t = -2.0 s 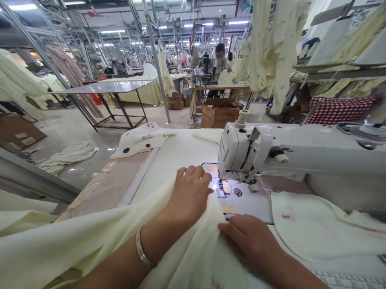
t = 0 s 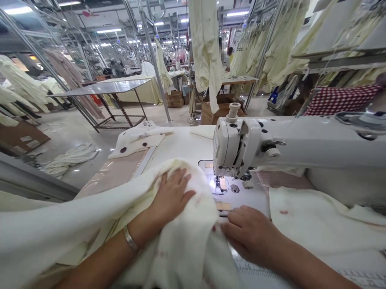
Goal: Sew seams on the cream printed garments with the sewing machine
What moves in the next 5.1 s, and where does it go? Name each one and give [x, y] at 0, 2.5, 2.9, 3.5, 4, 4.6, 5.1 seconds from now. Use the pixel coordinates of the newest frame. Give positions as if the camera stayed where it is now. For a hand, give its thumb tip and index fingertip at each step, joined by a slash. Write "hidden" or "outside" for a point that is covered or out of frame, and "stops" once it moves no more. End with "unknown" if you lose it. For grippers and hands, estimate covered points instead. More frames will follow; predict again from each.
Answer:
cream printed garment: [142, 217] [146, 208] [146, 209] [146, 210] [147, 209] [148, 205] [143, 199]
left hand: [196, 192]/[197, 182] [218, 208]/[222, 192] [210, 197]/[217, 198] [218, 210]/[223, 197] [217, 207]/[221, 198] [213, 198]/[217, 198] [212, 183]/[213, 185]
right hand: [230, 231]/[230, 237] [233, 178]/[237, 175] unknown

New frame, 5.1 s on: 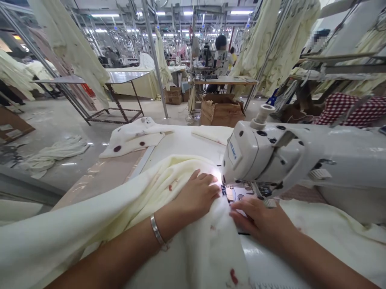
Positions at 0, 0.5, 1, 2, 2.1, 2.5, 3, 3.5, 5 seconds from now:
cream printed garment: [139, 209] [129, 192] [130, 211] [130, 213] [131, 206] [138, 205] [142, 205] [140, 201] [142, 204]
left hand: [218, 192]/[219, 193] [214, 167]/[218, 163] [205, 218]/[209, 221] [219, 209]/[221, 195] [220, 200]/[220, 191] [221, 206]/[223, 193] [222, 207]/[222, 201] [225, 203]/[225, 208] [209, 205]/[208, 209]
right hand: [236, 211]/[235, 208] [245, 198]/[242, 200] [231, 234]/[224, 227] [232, 225]/[229, 230] [230, 214]/[230, 220] [232, 216]/[223, 211] [234, 219]/[226, 216] [236, 214]/[226, 212] [235, 213]/[228, 206]

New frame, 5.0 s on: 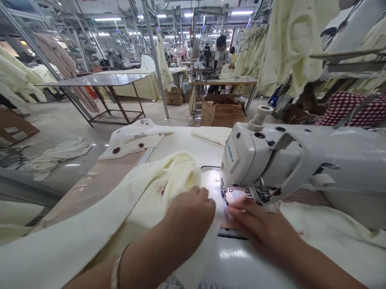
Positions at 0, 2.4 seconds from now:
cream printed garment: [139, 209] outside
left hand: [207, 209]/[206, 213] [100, 213]/[109, 211]
right hand: [234, 217]/[226, 210] outside

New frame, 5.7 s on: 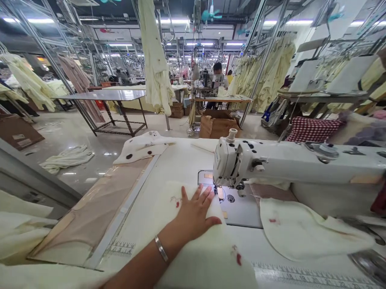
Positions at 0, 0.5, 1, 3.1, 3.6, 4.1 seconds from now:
cream printed garment: [172, 229] [177, 238] [160, 236] [166, 226] [165, 215] [173, 228]
small cream fabric piece: [305, 229] [280, 221] [231, 252] [217, 258] [215, 249] [225, 262]
left hand: [223, 219]/[216, 194] [246, 249]/[234, 215] [203, 223]/[202, 224] [224, 220]/[221, 204] [220, 211]/[219, 198] [229, 244]/[222, 220]

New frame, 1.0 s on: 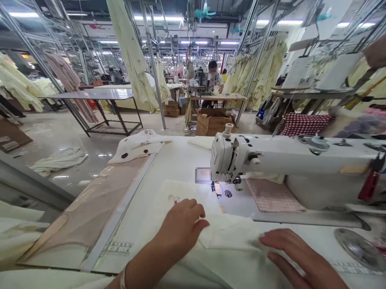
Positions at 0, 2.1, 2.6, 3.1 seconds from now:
cream printed garment: [158, 233] [164, 223] [163, 212] [172, 225]
small cream fabric piece: [229, 245] [216, 248] [213, 239] [224, 251]
left hand: [201, 218]/[200, 219] [222, 215]/[218, 199] [218, 206]/[216, 193] [227, 237]/[220, 214]

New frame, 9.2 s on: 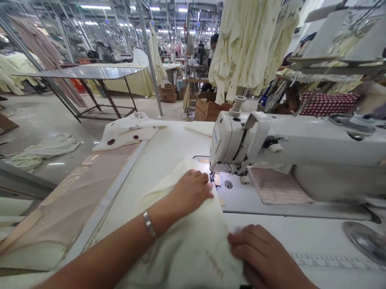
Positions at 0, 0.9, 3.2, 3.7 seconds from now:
cream printed garment: [175, 241] [161, 215] outside hidden
left hand: [216, 199]/[212, 193] [225, 264]/[227, 224] unknown
right hand: [245, 253]/[234, 258] [238, 245]/[227, 242] [264, 230]/[269, 235] unknown

